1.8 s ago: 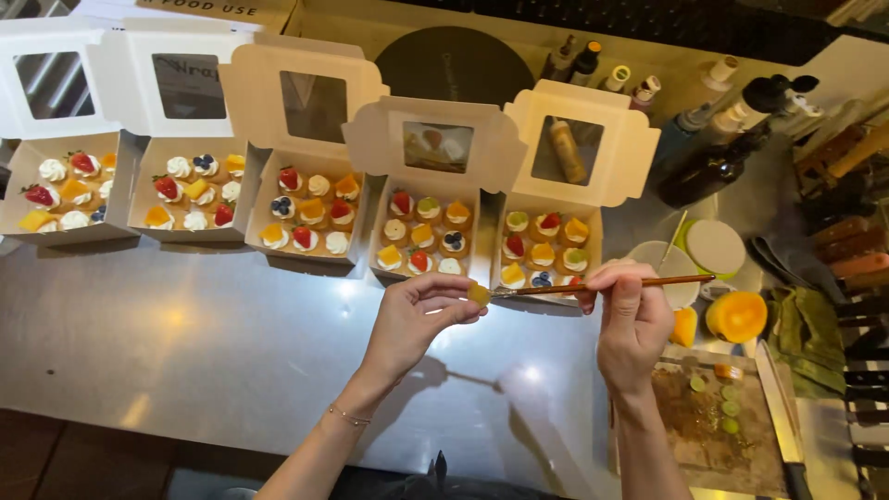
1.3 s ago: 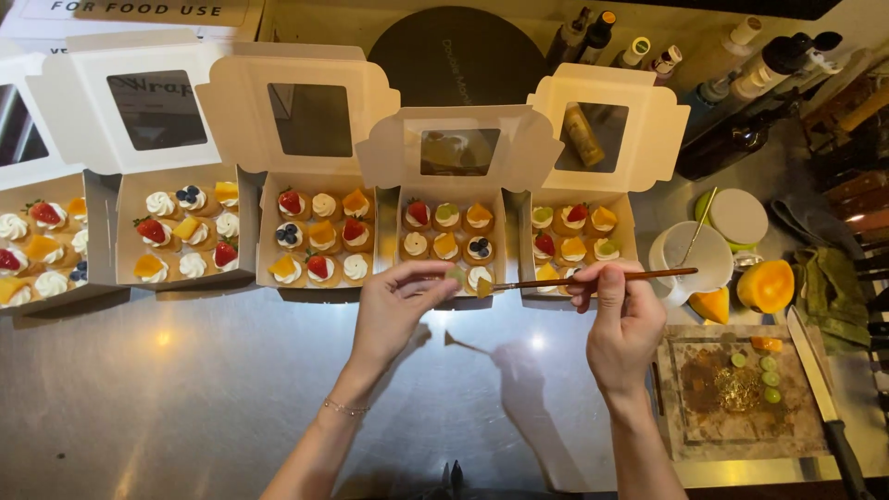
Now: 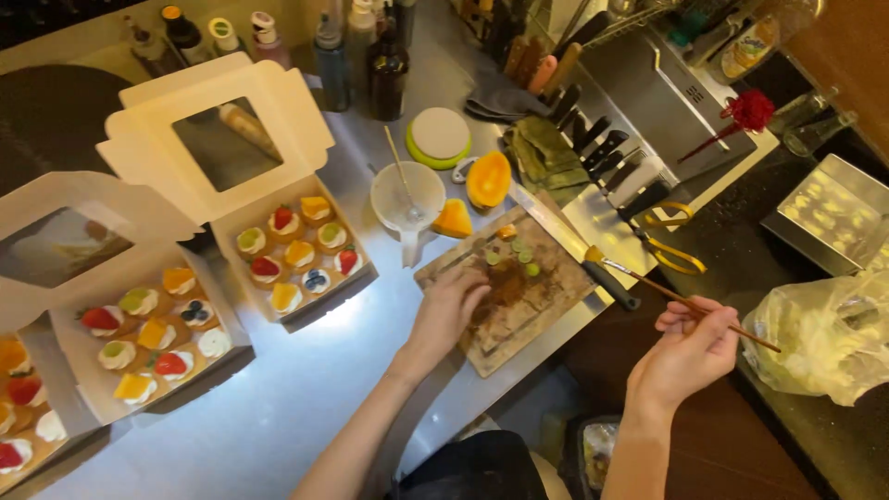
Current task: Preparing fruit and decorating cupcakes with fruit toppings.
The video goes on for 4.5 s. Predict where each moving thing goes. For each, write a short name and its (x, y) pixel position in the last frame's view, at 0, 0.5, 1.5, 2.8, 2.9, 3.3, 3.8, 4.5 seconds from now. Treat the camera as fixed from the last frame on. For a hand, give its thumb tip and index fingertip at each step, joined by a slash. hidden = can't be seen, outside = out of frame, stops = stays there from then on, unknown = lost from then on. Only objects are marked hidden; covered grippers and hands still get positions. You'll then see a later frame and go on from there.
thin wooden-handled glaze brush: (681, 300) (696, 271) (286, 318) (441, 189) (452, 185) (668, 209) (563, 235) (393, 294)
green grape slice: hidden (517, 245) (192, 390) hidden hidden hidden hidden hidden
green grape slice: hidden hidden hidden hidden hidden (536, 251) (474, 266) (186, 359)
left hand: (480, 292)/(481, 283) (521, 256)/(524, 243) (183, 408)/(179, 384) (373, 336)/(376, 327) (463, 325)/(463, 319) (534, 263)/(538, 256) (464, 275)/(459, 261) (204, 357)/(193, 339)
right hand: (735, 310)/(699, 302) (734, 274)/(704, 273) (292, 301)/(288, 320) (438, 181)/(441, 194) (457, 170)/(454, 184) (707, 196)/(673, 203) (589, 214)/(560, 237) (407, 281)/(394, 295)

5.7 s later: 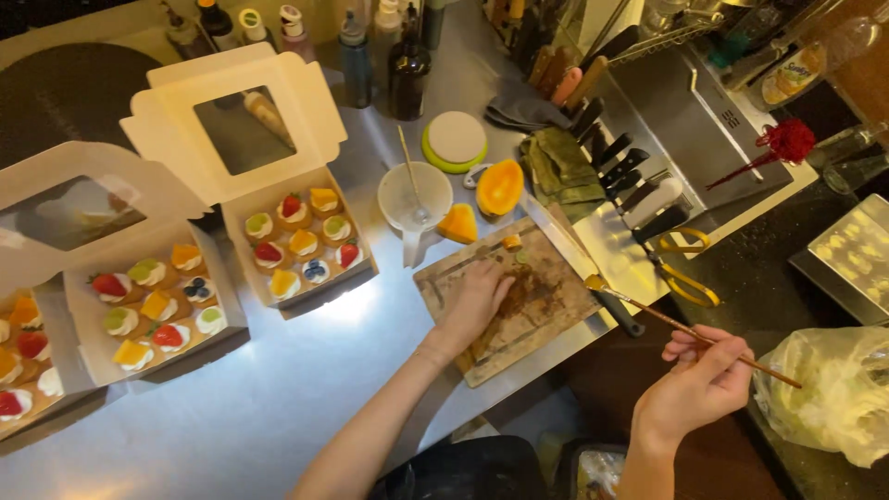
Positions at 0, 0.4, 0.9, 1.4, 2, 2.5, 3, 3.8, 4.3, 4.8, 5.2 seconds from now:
thin wooden-handled glaze brush: (692, 333) (693, 299) (539, 271) (389, 300) (409, 277) (465, 208) hidden hidden hidden hidden hidden
clear plastic bag of grapes: (827, 392) (827, 392) (827, 392) (827, 392) (827, 392) (827, 392) (827, 392) (836, 369) (803, 348) (795, 373) (829, 405)
green grape slice: hidden (518, 253) (439, 298) (305, 368) (204, 319) hidden hidden hidden hidden hidden hidden
left hand: (502, 282)/(501, 273) (519, 271)/(524, 251) (437, 312)/(434, 296) (294, 382)/(301, 354) (205, 326)/(202, 318) (211, 326)/(197, 315) (535, 358)/(547, 329) (785, 362)/(802, 357) (748, 342)/(765, 318) (760, 375)/(764, 357) (781, 413)/(802, 393)
right hand: (740, 339)/(700, 332) (733, 302)/(701, 299) (554, 261)/(536, 274) (406, 274)/(390, 296) (431, 261)/(418, 273) (473, 204)/(467, 213) (752, 345)/(739, 342) (830, 379)/(825, 379) (806, 336)/(797, 339) (770, 362)/(787, 354) (819, 391)/(828, 385)

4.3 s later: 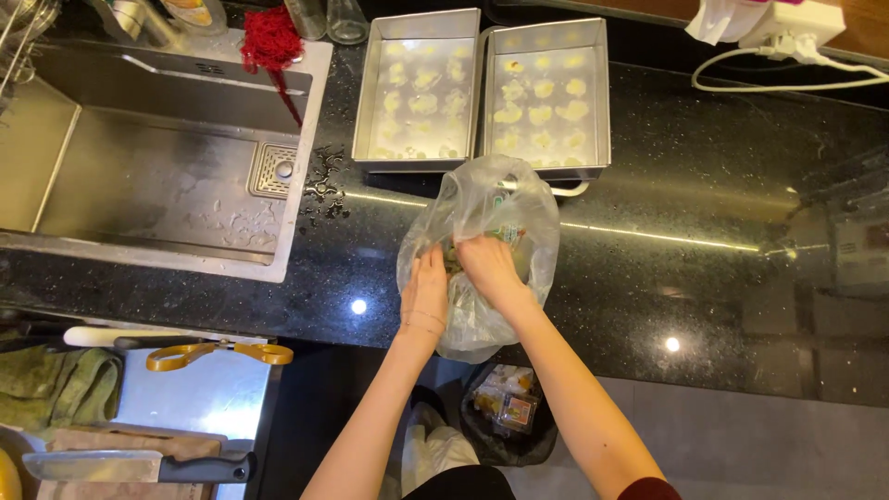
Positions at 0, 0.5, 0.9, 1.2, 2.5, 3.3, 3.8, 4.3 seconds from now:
clear plastic bag of grapes: (479, 253) (496, 276) (509, 311) (491, 311) (486, 297) (497, 301) (507, 303) (494, 303)
left hand: (445, 282)/(437, 250) (465, 315)/(454, 297) (480, 361)/(472, 338) (454, 333)/(450, 329) (441, 288)/(438, 291) (479, 279)/(481, 280) (485, 271)/(480, 263) (457, 279)/(451, 275)
right hand: (465, 249)/(466, 254) (478, 277)/(484, 256) (497, 304)/(501, 290) (466, 291)/(468, 304) (476, 277)/(478, 271) (515, 261)/(514, 263) (491, 314)/(491, 303) (491, 302)/(484, 294)

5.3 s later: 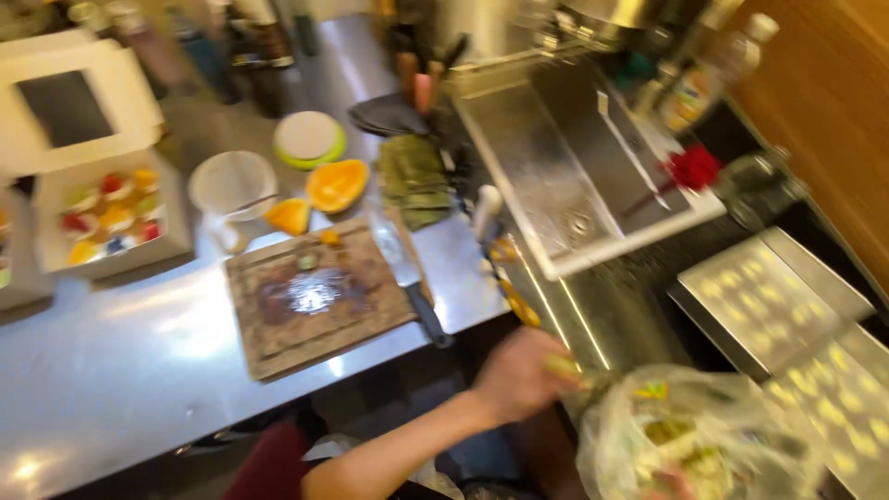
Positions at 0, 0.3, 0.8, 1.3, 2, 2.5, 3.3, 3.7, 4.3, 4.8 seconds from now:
large black-handled knife: (408, 278) (408, 278) (419, 262) (440, 296) (380, 322) (371, 320) (370, 317) (371, 330) (357, 313) (364, 312)
clear plastic bag of grapes: (694, 442) (618, 400) stops
green grape: hidden hidden hidden (264, 294) (261, 302) (249, 299) (247, 307) (247, 308) (247, 304) (234, 307)
green grape: (560, 367) (278, 285) (211, 293) stops
green grape: hidden (366, 282) (346, 271) stops
left hand: (569, 381)/(558, 356) (332, 291)/(315, 278) (314, 292)/(303, 280) (325, 297)/(308, 260) (326, 308)/(319, 291) (327, 308)/(318, 288) (322, 308)/(312, 294) (323, 305)/(313, 294) (322, 310)/(315, 293) (312, 297)/(302, 286)
right hand: (660, 461)/(650, 425) (370, 299)/(369, 283) (421, 306)/(436, 291) (438, 338)/(445, 331) (401, 370)/(419, 381) (383, 361)/(405, 369) (383, 355)/(402, 370) (386, 374)/(410, 381) (366, 350)/(391, 353) (373, 352)/(393, 358)

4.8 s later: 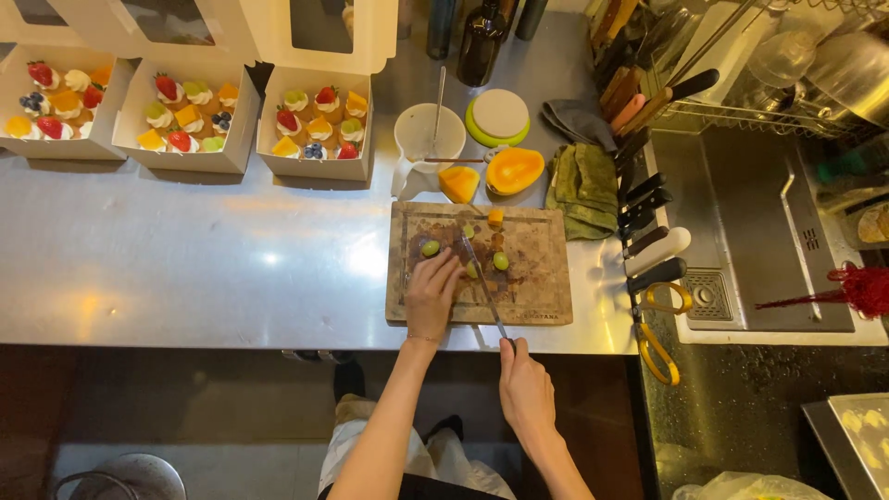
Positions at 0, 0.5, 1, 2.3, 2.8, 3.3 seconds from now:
large black-handled knife: (490, 301) (460, 311) (472, 307) (467, 313) (474, 327) (516, 350)
green grape: (460, 265) (480, 249) stops
green grape: (431, 247) (404, 244) (440, 258) (429, 261) (440, 268) (468, 262)
left hand: (458, 270)/(454, 255) (410, 256)/(397, 240) (441, 272)/(440, 255) (433, 273)/(433, 258) (431, 258)/(428, 249) (470, 265)/(461, 250)
right hand: (502, 346)/(513, 358) (485, 365)/(495, 380) (487, 351)/(500, 365) (482, 356)/(500, 368) (495, 374)/(516, 382) (529, 386)/(557, 382)

